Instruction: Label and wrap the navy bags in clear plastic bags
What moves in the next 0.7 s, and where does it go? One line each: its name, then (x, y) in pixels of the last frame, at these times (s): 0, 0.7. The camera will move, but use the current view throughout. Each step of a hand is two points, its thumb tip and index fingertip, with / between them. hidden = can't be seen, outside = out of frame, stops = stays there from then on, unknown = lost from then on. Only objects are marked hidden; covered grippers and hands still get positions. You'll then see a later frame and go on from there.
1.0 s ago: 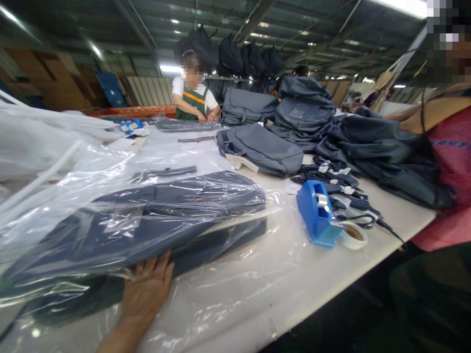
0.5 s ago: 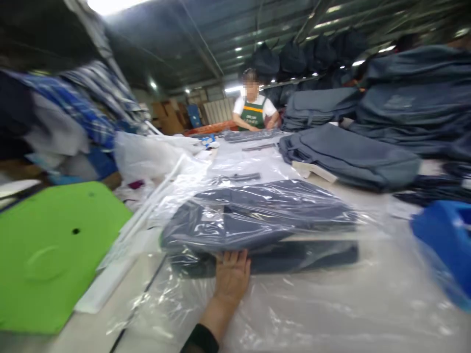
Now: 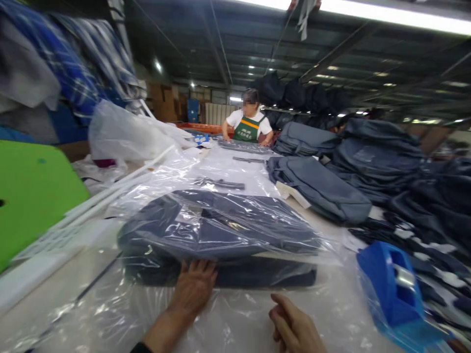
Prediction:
navy bag in clear plastic: (219, 238) (200, 238)
left hand: (212, 271)/(218, 261) (207, 274)/(213, 271)

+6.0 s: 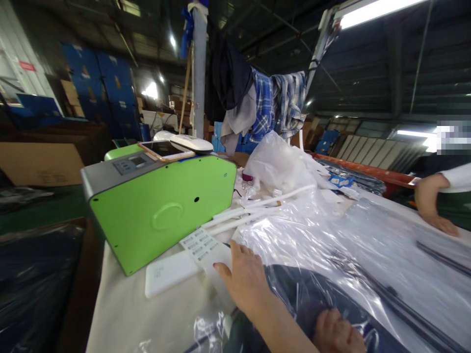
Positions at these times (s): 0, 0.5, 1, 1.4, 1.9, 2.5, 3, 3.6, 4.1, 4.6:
strip of barcode labels: (210, 257) (331, 271) outside outside outside outside (233, 247) (232, 233) stops
right hand: (222, 265)/(229, 244) (349, 259)/(352, 235) outside outside outside outside (264, 222)/(264, 220) outside outside outside

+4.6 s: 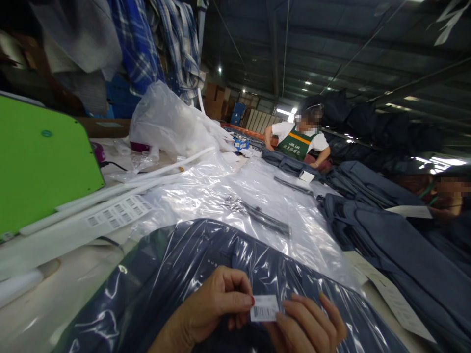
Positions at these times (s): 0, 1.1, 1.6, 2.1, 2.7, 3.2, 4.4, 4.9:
small white barcode sticker: (264, 308) (288, 281) (321, 305) (331, 312) (291, 296) (277, 308) (269, 309) (267, 308)
left hand: (259, 301)/(249, 304) (268, 304)/(273, 303) (266, 352)/(282, 319) outside outside outside outside outside
right hand: (269, 308)/(277, 319) (288, 276)/(288, 286) (328, 301)/(320, 302) (336, 308)/(328, 309) (295, 294)/(293, 301) (278, 304)/(277, 314) (271, 305)/(269, 313) (270, 308)/(274, 299)

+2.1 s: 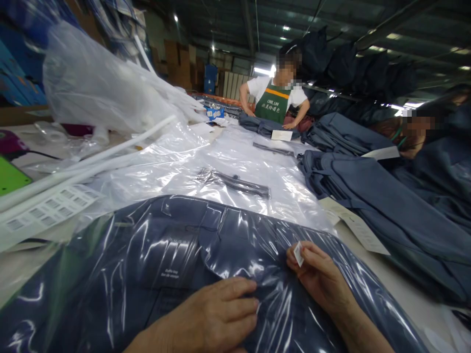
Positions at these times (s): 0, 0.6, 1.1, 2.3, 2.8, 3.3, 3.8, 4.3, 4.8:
navy bag in clear plastic: (206, 279) (206, 279) (206, 279) (206, 279) (206, 279) (206, 279) (206, 279) (200, 296) (247, 297)
small white barcode sticker: (299, 254) (257, 250) (247, 263) (243, 266) (243, 264) (239, 263) (244, 264) stops
left hand: outside/(275, 320) (250, 347)/(255, 329) (250, 331)/(255, 326) (252, 330)/(258, 324) outside/(258, 325) (247, 328)/(252, 332) (245, 350)/(258, 332) outside outside
right hand: (303, 249)/(296, 252) (259, 247)/(260, 253) (246, 259)/(249, 267) (244, 261)/(243, 268) (245, 264)/(248, 255) (243, 276)/(236, 265) (263, 303)/(254, 291) outside outside

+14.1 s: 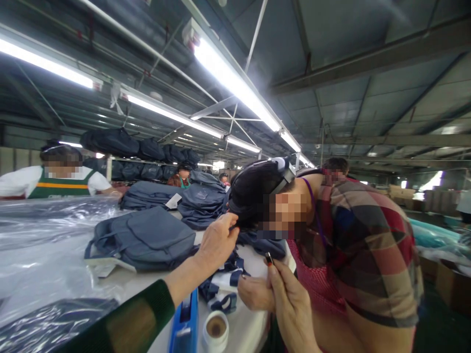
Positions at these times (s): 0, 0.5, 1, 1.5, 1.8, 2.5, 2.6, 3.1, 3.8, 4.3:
black USB cable: (269, 261) (249, 276) (287, 298) (314, 283) (299, 262) (245, 215) (245, 213) (239, 208) (240, 205) (248, 212)
left hand: (233, 229)/(237, 221) (219, 236)/(220, 238) (219, 225)/(220, 229) (226, 211)/(226, 205) (227, 198)/(233, 182) (236, 192)/(239, 184) (237, 187)/(239, 183) (241, 191)/(239, 192) (241, 189)/(241, 194) (243, 189)/(244, 195)
right hand: (270, 270)/(263, 272) (250, 275)/(248, 291) (258, 200)/(258, 204) (249, 256)/(253, 273) (276, 258)/(272, 264) (244, 212)/(247, 219) (243, 211)/(244, 218) (239, 206)/(239, 212) (239, 203)/(239, 207) (245, 204)/(248, 204)

